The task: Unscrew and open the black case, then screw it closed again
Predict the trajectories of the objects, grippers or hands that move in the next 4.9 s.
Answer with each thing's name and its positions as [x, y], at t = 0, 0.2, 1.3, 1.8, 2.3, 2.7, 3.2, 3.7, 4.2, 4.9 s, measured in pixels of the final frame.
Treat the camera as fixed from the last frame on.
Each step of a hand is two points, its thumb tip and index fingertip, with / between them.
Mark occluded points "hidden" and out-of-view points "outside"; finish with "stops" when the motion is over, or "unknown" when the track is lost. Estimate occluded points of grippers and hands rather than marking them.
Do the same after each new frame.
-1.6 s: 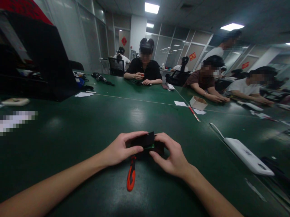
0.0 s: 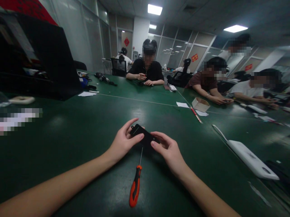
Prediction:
orange and black screwdriver: [138, 175] [138, 175] [138, 175] [138, 175] [138, 175] [146, 162] [170, 140] [170, 142] [168, 140] [165, 139]
black case lid: [143, 135] [143, 133] [139, 124] [138, 124] [138, 124] [138, 124] [140, 126] [141, 127] [140, 125] [136, 123]
black case body with green circuit board: [142, 138] [142, 135] [136, 125] [135, 125] [136, 125] [137, 125] [138, 127] [139, 128] [136, 125] [133, 123]
left hand: [144, 134]/[138, 119] [153, 146]/[152, 135] [143, 129]/[142, 130] [142, 129]/[140, 128] [143, 129]/[141, 130] [146, 132]/[144, 129] [147, 135]/[145, 131] [147, 135]/[145, 132] [144, 133]/[141, 126] [138, 125]/[136, 129]

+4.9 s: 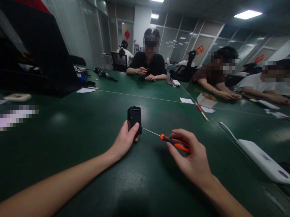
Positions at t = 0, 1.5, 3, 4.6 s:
orange and black screwdriver: [169, 140] [175, 139] [167, 146] [163, 143]
black case lid: [136, 121] [144, 127] [146, 128] [140, 130]
black case body with green circuit board: [133, 122] [140, 127] [140, 127] [139, 133]
left hand: [139, 124]/[137, 128] [143, 128]/[141, 132] [144, 132]/[138, 131] [138, 129]/[149, 133]
right hand: [170, 143]/[172, 131] [176, 141]/[176, 137] [166, 147]/[161, 141] [154, 145]/[156, 144]

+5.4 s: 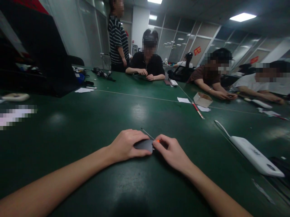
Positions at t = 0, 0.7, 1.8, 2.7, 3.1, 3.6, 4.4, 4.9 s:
orange and black screwdriver: [158, 142] [172, 144] [161, 145] [159, 145] [163, 141] [166, 138] stops
black case lid: [142, 145] [139, 142] [143, 145] [142, 145] [143, 139] [125, 116] [136, 125] [143, 128]
black case body with green circuit board: [142, 150] [140, 147] [143, 151] [141, 151] [140, 148] [140, 148] [150, 140] [147, 143]
left hand: [149, 154]/[149, 141] [145, 148]/[143, 138] [150, 158]/[150, 141] [142, 157]/[144, 140] [143, 146]/[143, 134] [122, 112]/[132, 116] [133, 121]/[143, 125] [140, 135]/[146, 132]
right hand: [153, 141]/[155, 147] [168, 142]/[173, 145] [159, 146]/[156, 140] [158, 144]/[149, 139] [161, 141]/[157, 138] [154, 152]/[154, 133] [160, 145]/[160, 129] [159, 150]/[157, 130]

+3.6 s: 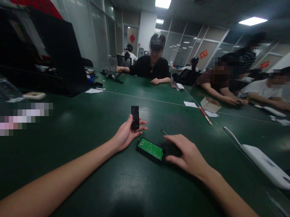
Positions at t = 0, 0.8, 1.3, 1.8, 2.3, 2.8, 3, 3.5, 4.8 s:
black case lid: [135, 118] [147, 128] [154, 132] [158, 145] [159, 143] [159, 145] [158, 146] [161, 141] [154, 136]
black case body with green circuit board: [151, 150] [163, 145] [162, 148] [161, 151] [160, 149] [158, 150] [158, 151] [161, 144] [153, 138]
left hand: [132, 114]/[141, 119] [144, 124]/[153, 129] [152, 138]/[156, 136] [159, 156]/[158, 142] [161, 153]/[161, 139] [161, 154]/[165, 137] [162, 156]/[165, 137] [152, 134]/[157, 130] [168, 152]/[164, 136]
right hand: [164, 156]/[163, 138] [170, 149]/[170, 133] [170, 155]/[169, 135] [168, 158]/[169, 135] [167, 153]/[168, 134] [166, 155]/[170, 132] [164, 156]/[165, 134] [171, 141]/[167, 133] [164, 142]/[159, 133]

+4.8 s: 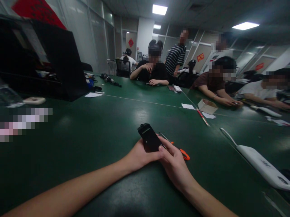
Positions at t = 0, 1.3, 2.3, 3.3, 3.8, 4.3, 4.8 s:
orange and black screwdriver: [175, 146] [171, 145] [168, 148] [168, 151] [166, 153] [168, 146] [167, 148]
black case lid: [151, 138] [145, 124] [148, 126] [150, 128] [150, 129] [151, 129] [154, 134]
black case body with green circuit board: [149, 140] [141, 124] [143, 126] [144, 128] [145, 128] [146, 129] [148, 133]
left hand: [164, 153]/[161, 138] [147, 134]/[144, 134] [147, 136]/[145, 133] [148, 139]/[147, 135] [149, 137]/[146, 135] [149, 133]/[145, 137] [151, 139]/[148, 139]
right hand: [160, 144]/[156, 135] [168, 147]/[164, 142] [165, 145]/[160, 143] [163, 151]/[160, 144] [162, 153]/[157, 147] [167, 148]/[160, 140] [166, 150]/[158, 142]

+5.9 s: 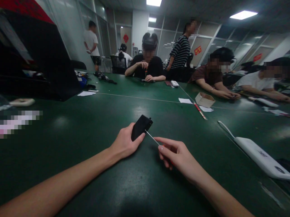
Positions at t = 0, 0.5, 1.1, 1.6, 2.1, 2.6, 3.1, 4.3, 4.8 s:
orange and black screwdriver: [163, 148] [165, 144] [165, 148] [165, 148] [167, 147] [162, 149] [172, 135] [170, 139] [168, 147]
black case lid: [146, 128] [147, 128] [145, 128] [144, 130] [144, 145] [145, 151] [139, 140] stops
black case body with green circuit board: [140, 128] [141, 128] [141, 129] [142, 133] [143, 148] [145, 157] [139, 145] stops
left hand: [144, 133]/[140, 131] [144, 134]/[140, 131] [144, 135]/[140, 129] [141, 132]/[149, 134] [150, 157]/[150, 127] [151, 163]/[153, 146] [147, 147]/[147, 135] [147, 145]/[145, 136] [147, 144]/[146, 135]
right hand: [157, 144]/[152, 138] [161, 146]/[156, 136] [158, 146]/[154, 141] [151, 150]/[150, 140] [153, 150]/[154, 149] [154, 147]/[153, 147] [174, 140]/[165, 130] [173, 142]/[160, 137] [160, 148]/[152, 141]

